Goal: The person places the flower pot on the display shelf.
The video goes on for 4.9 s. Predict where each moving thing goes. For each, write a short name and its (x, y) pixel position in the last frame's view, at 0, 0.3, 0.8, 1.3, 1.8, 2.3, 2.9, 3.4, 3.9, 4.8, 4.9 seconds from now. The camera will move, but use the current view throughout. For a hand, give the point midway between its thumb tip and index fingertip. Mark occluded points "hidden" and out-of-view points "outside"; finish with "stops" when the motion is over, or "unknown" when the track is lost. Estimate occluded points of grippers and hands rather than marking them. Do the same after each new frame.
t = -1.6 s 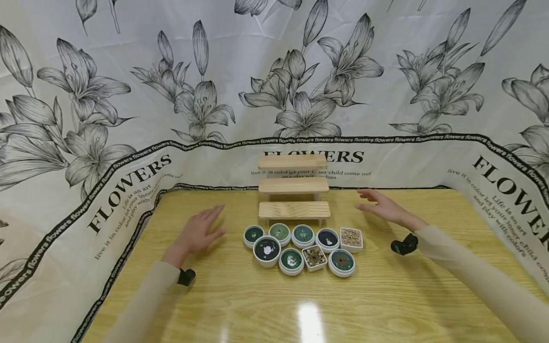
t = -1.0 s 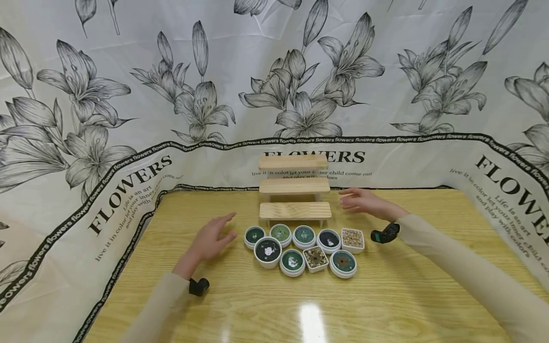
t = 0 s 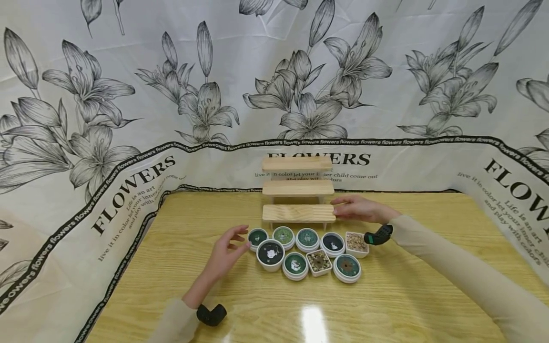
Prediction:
tall white pot with black top: (270, 255) (270, 255) (270, 255) (271, 255) (271, 258) (271, 259) (271, 259) (268, 254) (270, 243) (284, 224) (287, 222)
left hand: (258, 234) (262, 239) (270, 246) (274, 253) (278, 257) (281, 259) (281, 258) (278, 252) (279, 241) (293, 223) (295, 221)

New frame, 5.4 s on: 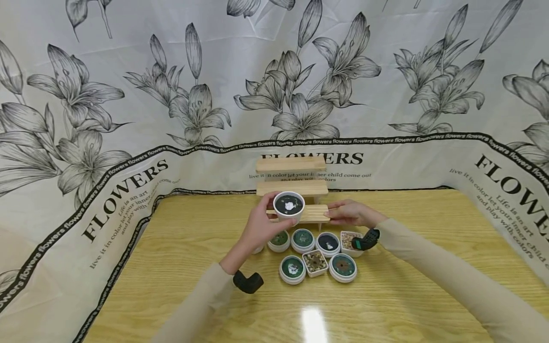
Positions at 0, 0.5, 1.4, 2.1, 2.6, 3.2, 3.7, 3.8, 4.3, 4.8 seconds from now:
tall white pot with black top: (289, 207) (294, 193) (305, 173) (311, 160) (314, 156) stops
left hand: (297, 206) (302, 192) (313, 170) (320, 159) (323, 155) (322, 151) (321, 152) (321, 151) (320, 153) (316, 152)

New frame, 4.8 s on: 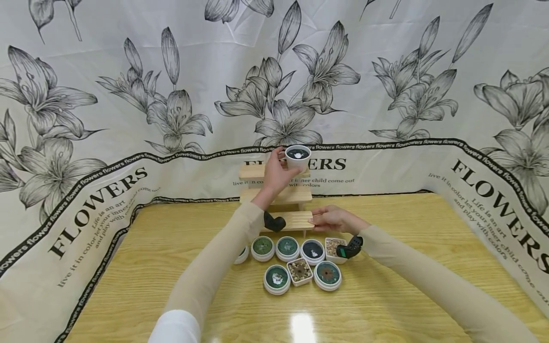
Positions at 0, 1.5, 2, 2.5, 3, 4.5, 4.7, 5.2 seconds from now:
left hand: (300, 157) (280, 186) (271, 198) (263, 211) (250, 216) (244, 243) stops

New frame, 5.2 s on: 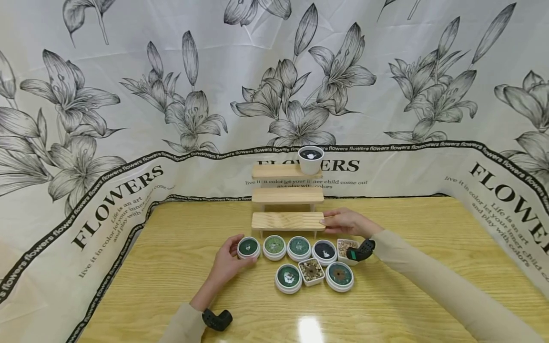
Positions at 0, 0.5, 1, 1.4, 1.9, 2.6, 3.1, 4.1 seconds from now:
small white pot with dark green top: (248, 249) (248, 248) (248, 248) (248, 249) (247, 249) (251, 244) (263, 232) (279, 206)
left hand: (258, 245) (258, 246) (258, 246) (257, 247) (258, 247) (261, 242) (273, 231) (289, 205)

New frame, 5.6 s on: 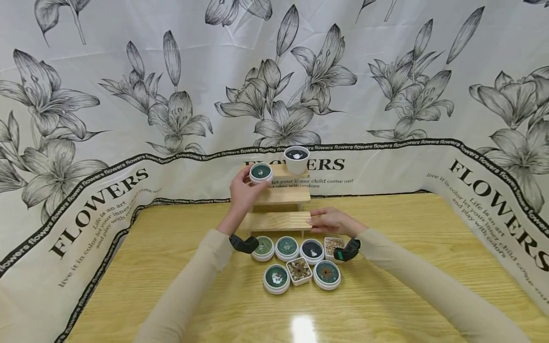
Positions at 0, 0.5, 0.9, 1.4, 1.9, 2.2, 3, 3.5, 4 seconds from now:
small white pot with dark green top: (261, 174) (270, 168) (273, 165) stops
left hand: (270, 173) (279, 167) (283, 165) (280, 164) (278, 164) (275, 172) (271, 193) (266, 209) (266, 227)

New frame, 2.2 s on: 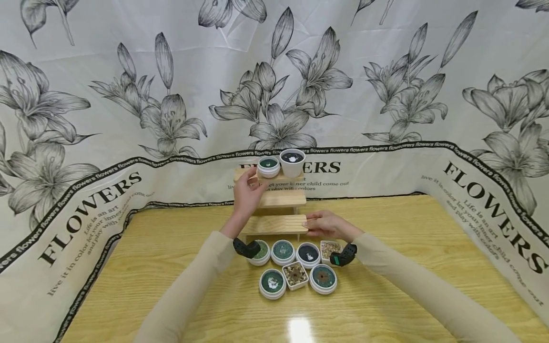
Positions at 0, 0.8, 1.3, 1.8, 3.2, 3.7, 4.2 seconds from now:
left hand: (271, 174) (267, 196) (262, 212) (262, 230) (265, 249) stops

